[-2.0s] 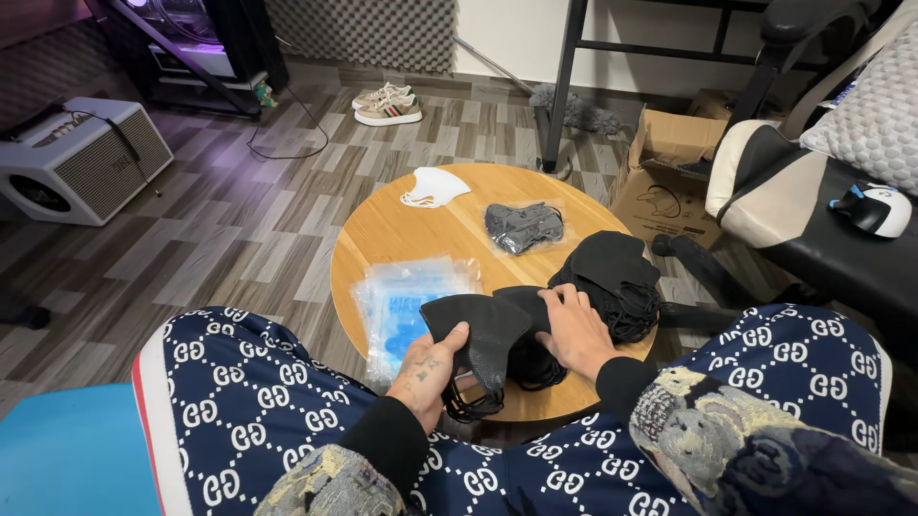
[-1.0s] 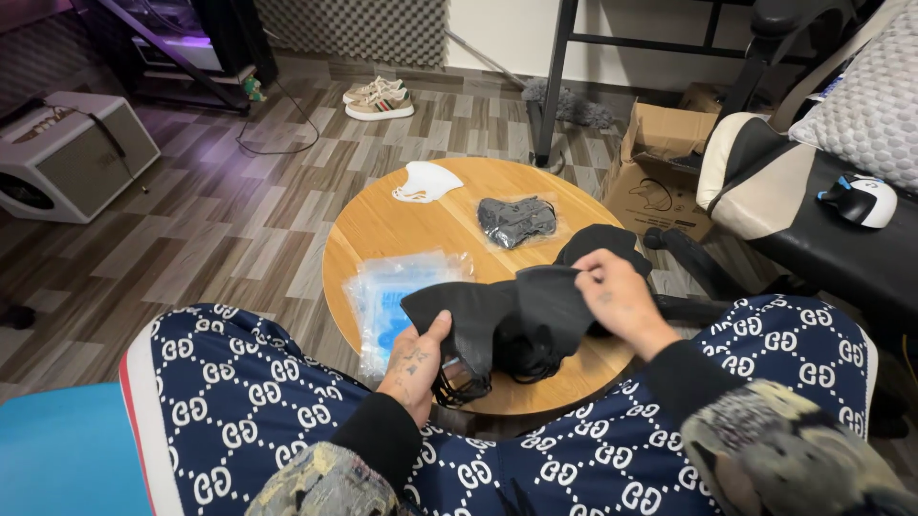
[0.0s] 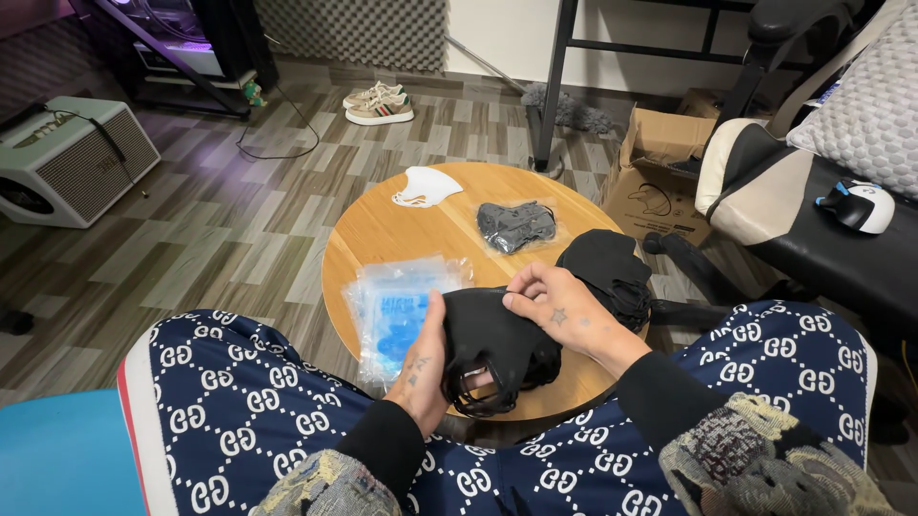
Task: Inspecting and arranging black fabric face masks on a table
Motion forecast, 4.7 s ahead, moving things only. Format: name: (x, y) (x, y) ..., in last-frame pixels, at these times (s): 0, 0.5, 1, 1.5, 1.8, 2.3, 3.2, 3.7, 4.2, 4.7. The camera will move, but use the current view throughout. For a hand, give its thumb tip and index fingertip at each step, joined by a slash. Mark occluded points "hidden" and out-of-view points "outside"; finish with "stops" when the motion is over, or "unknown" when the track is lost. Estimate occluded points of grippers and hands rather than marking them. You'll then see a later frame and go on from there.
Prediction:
stack of black face masks: (480, 345) (490, 342) (493, 341) (490, 341) (485, 341) (450, 332) (455, 337) (459, 318) (480, 344) (487, 342)
black fabric face mask: hidden hidden hidden hidden hidden (520, 320) (526, 317) (502, 348) (491, 332) (491, 333)
left hand: (435, 290)/(494, 307) (464, 299)/(490, 316) (444, 291)/(462, 283) (487, 310)/(496, 334) (477, 316)/(475, 331) (435, 308)/(423, 318) (437, 309)/(426, 318) (453, 305)/(468, 304) (477, 320)/(487, 313) (464, 307)/(487, 317)
right hand: (505, 300)/(510, 296) (509, 287)/(510, 319) (512, 295)/(496, 319) (507, 295)/(506, 319) (501, 304)/(498, 322) (541, 333)/(546, 299) (549, 303)/(551, 302) (515, 308)/(508, 316) (502, 298)/(516, 304) (501, 292)/(505, 292)

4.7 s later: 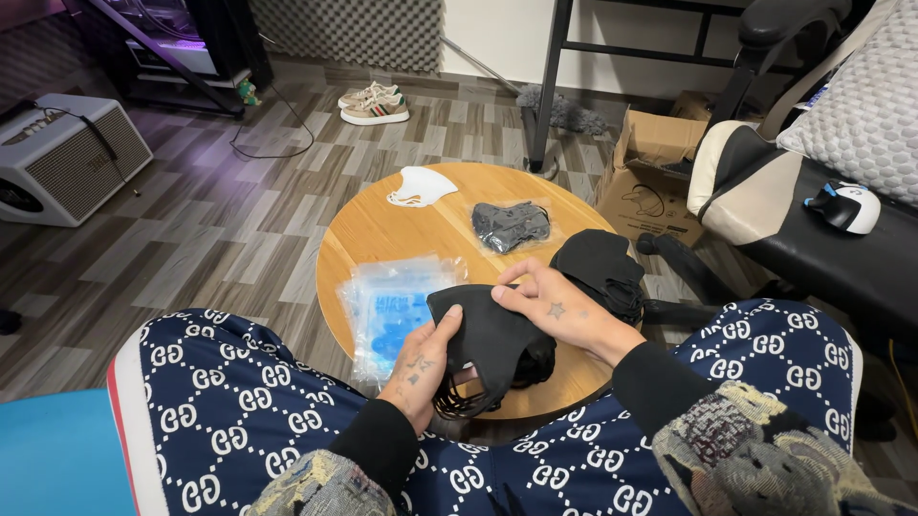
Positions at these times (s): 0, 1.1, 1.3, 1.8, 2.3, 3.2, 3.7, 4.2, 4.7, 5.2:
stack of black face masks: (480, 340) (479, 340) (472, 340) (461, 336) (460, 334) (459, 335) (470, 334) (478, 331) (475, 333) (476, 338)
black fabric face mask: hidden hidden hidden (515, 310) (519, 314) (473, 326) (480, 323) (481, 322) hidden hidden
left hand: (457, 305)/(480, 315) (476, 314)/(475, 331) (462, 318)/(458, 327) (451, 315)/(440, 323) (451, 313)/(437, 323) (464, 318)/(465, 306) (475, 304)/(485, 315) (465, 294)/(471, 312) (423, 279)/(448, 270) (436, 274)/(457, 292)
right hand: (494, 290)/(498, 290) (490, 296)/(488, 316) (495, 288)/(493, 301) (527, 328)/(531, 291) (534, 312)/(546, 292) (488, 299)/(488, 301) (498, 297)/(503, 290) (504, 292)/(505, 293) (495, 290)/(486, 316) (493, 292)/(486, 315)

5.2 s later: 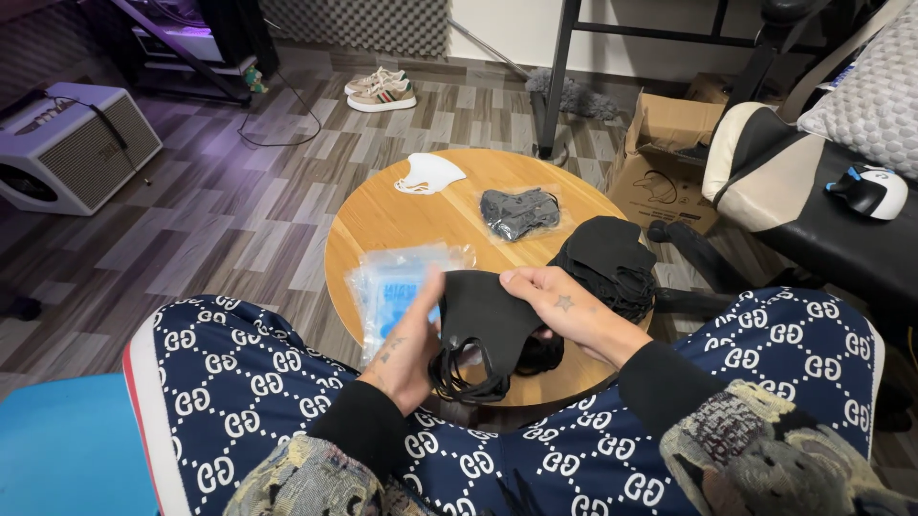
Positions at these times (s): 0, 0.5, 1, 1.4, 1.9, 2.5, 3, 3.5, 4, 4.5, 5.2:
stack of black face masks: (485, 325) (465, 323) (460, 322) (459, 321) (455, 312) (471, 326) (481, 324) (489, 319) (488, 320) (490, 315) (467, 318)
black fabric face mask: hidden hidden (519, 296) (522, 301) (557, 297) (481, 313) (488, 316) hidden hidden hidden hidden
left hand: (445, 260)/(466, 279) (468, 305)/(455, 317) (459, 302)/(445, 312) (458, 304)/(449, 315) (450, 297)/(453, 311) (485, 300)/(480, 307) (475, 275)/(484, 306) (444, 263)/(459, 274) (439, 268)/(459, 261) (484, 280)/(487, 295) (467, 298)/(456, 313)
right hand: (503, 279)/(495, 302) (534, 294)/(531, 282) (532, 317)/(537, 273) (536, 289)/(545, 281) (566, 261)/(568, 261) (491, 279)/(495, 276) (492, 278)/(497, 274) (501, 273)/(497, 298) (500, 276)/(494, 307) (498, 264)/(490, 278) (536, 326)/(534, 286)

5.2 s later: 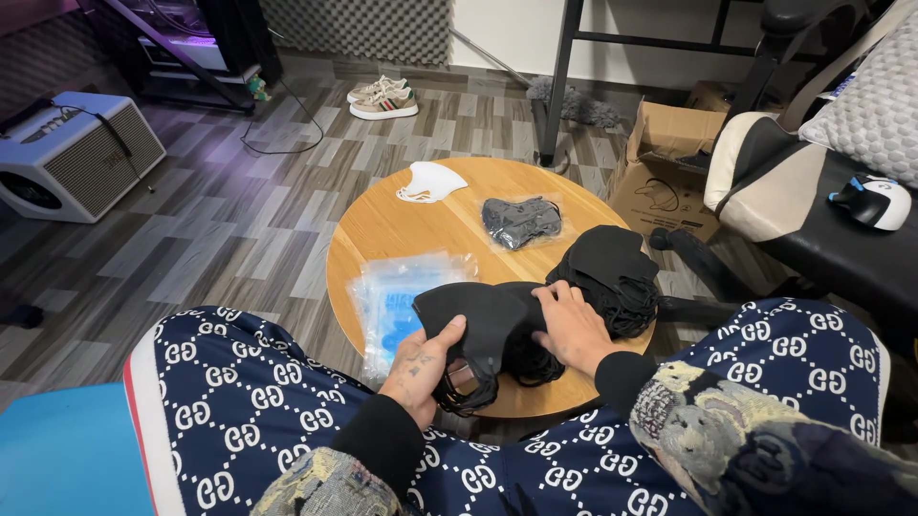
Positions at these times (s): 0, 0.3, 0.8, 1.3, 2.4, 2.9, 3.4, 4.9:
stack of black face masks: (469, 331) (471, 334) (474, 336) (473, 330) (484, 339) (490, 334) (493, 333) (466, 335)
black fabric face mask: (522, 305) (522, 305) (522, 305) (542, 311) (492, 326) (495, 324) hidden hidden
left hand: (470, 312)/(459, 325) (472, 315)/(459, 325) (473, 317)/(457, 327) (471, 314)/(458, 322) (501, 316)/(500, 325) (486, 294)/(493, 318) (443, 275)/(463, 266) (466, 313)/(456, 327)
right hand: (538, 337)/(536, 297) (538, 340)/(535, 289) (537, 334)/(543, 285) (563, 290)/(558, 287) (501, 298)/(508, 288) (503, 288)/(506, 273) (513, 279)/(512, 313) (535, 328)/(542, 286)

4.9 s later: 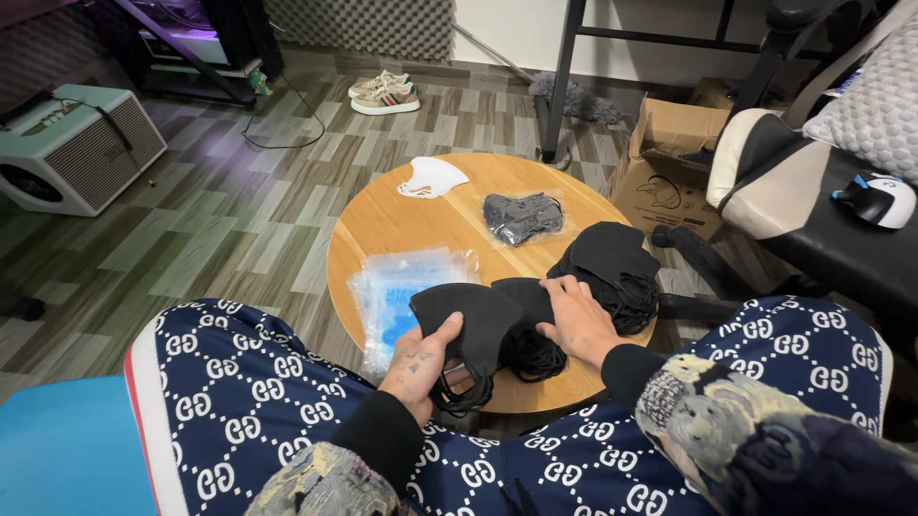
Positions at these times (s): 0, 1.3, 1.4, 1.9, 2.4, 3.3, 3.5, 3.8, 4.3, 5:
stack of black face masks: (468, 331) (462, 323) (458, 314) (485, 334) (496, 327) (496, 327) (494, 325) (497, 327) (472, 328) (473, 327)
black fabric face mask: (528, 305) (543, 320) (508, 332) (497, 319) (499, 317) hidden hidden hidden hidden hidden
left hand: (467, 308)/(458, 323) (468, 302)/(473, 315) (480, 303)/(486, 317) (504, 306)/(505, 322) (483, 282)/(499, 304) (443, 265)/(469, 262) (440, 265)/(467, 260) (468, 269)/(488, 285) (472, 316)/(460, 322) (465, 318)/(467, 322)
right hand: (536, 324)/(544, 283) (548, 273)/(538, 282) (514, 285)/(502, 288) (503, 297)/(509, 288) (509, 280)/(513, 266) (514, 281)/(499, 305) (517, 280)/(500, 300) (520, 279)/(505, 301) (536, 297)/(530, 291) (538, 318)/(537, 281)

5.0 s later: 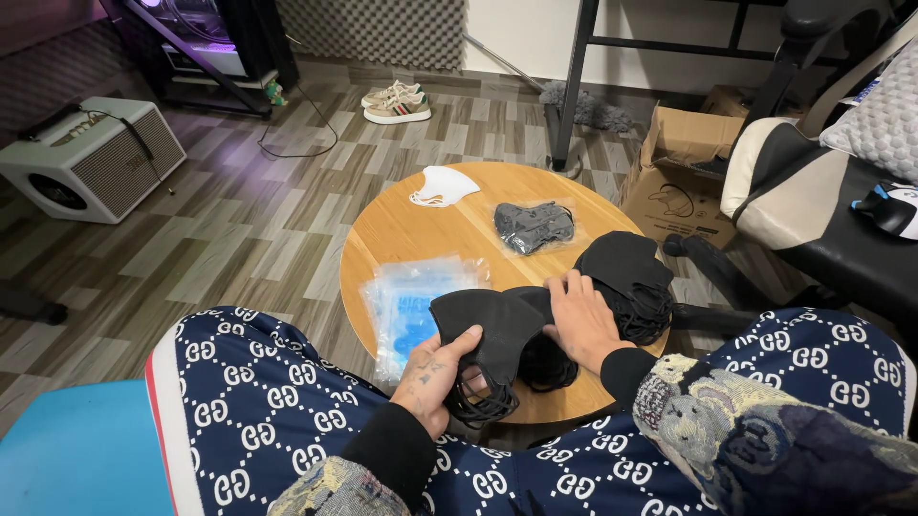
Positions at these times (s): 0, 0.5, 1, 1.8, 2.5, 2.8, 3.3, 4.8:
stack of black face masks: (486, 337) (483, 335) (472, 319) (507, 343) (512, 324) (506, 327) (512, 326) (548, 315)
black fabric face mask: (536, 305) (550, 311) (541, 363) (517, 333) hidden hidden hidden hidden
left hand: (478, 327)/(480, 331) (473, 324)/(479, 325) (485, 313)/(470, 319) (487, 295)/(510, 316) (444, 267)/(465, 255) (457, 261)/(481, 254) (454, 258)/(487, 258) (401, 326)/(362, 320)
right hand: (550, 328)/(550, 291) (566, 289)/(562, 288) (537, 324)/(525, 328) (521, 304)/(525, 295) (535, 275)/(520, 307) (525, 277)/(513, 311) (531, 279)/(518, 304) (565, 300)/(566, 312)

